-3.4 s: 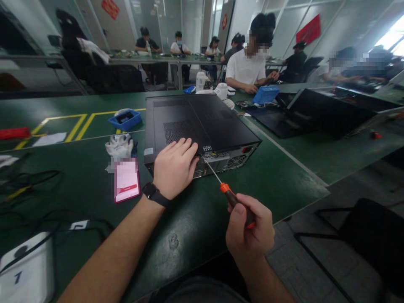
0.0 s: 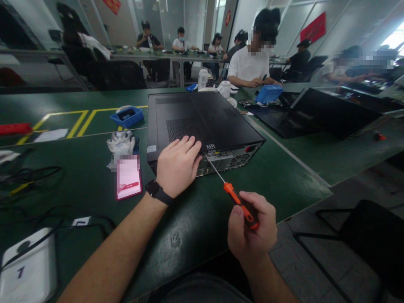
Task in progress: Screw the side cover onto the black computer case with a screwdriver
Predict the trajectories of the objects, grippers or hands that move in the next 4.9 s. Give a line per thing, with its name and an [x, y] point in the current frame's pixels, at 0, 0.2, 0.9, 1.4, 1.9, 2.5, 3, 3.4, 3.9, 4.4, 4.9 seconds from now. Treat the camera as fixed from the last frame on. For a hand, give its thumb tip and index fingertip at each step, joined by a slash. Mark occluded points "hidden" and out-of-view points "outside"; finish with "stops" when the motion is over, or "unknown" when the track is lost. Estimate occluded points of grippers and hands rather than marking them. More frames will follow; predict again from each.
orange and black screwdriver: [230, 190] [231, 189] [229, 191] [229, 192] [229, 194] [232, 192] [231, 191] [231, 192] [229, 192] [233, 182] [233, 186]
right hand: [236, 208]/[241, 195] [239, 204]/[242, 192] [235, 208]/[237, 195] [234, 209]/[234, 197] [233, 210]/[232, 197] [237, 208]/[241, 195] [240, 212]/[243, 192] [237, 211]/[239, 198] [234, 209]/[237, 198] [243, 192]/[247, 182] [238, 202]/[249, 185]

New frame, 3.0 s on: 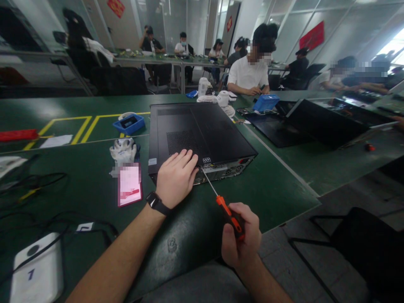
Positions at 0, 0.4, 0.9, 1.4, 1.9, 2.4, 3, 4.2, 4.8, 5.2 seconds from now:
right hand: [229, 223]/[232, 206] [227, 222]/[228, 211] [224, 220]/[226, 212] [231, 207]/[234, 198] [227, 215]/[237, 201] [229, 216]/[229, 208] [228, 222]/[231, 210] [225, 219]/[231, 208] [228, 217]/[230, 209] [224, 220]/[227, 211]

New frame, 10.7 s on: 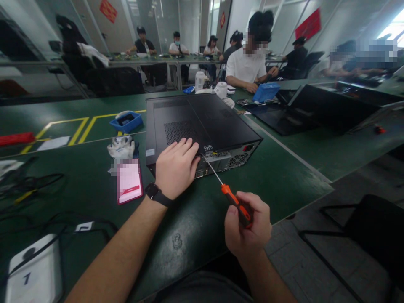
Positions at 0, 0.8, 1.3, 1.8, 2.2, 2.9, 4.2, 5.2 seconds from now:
right hand: [231, 207]/[238, 194] [236, 205]/[240, 193] [235, 206]/[239, 193] [232, 208]/[238, 196] [234, 208]/[237, 195] [234, 209]/[237, 196] [236, 206]/[236, 197] [240, 204]/[242, 194]

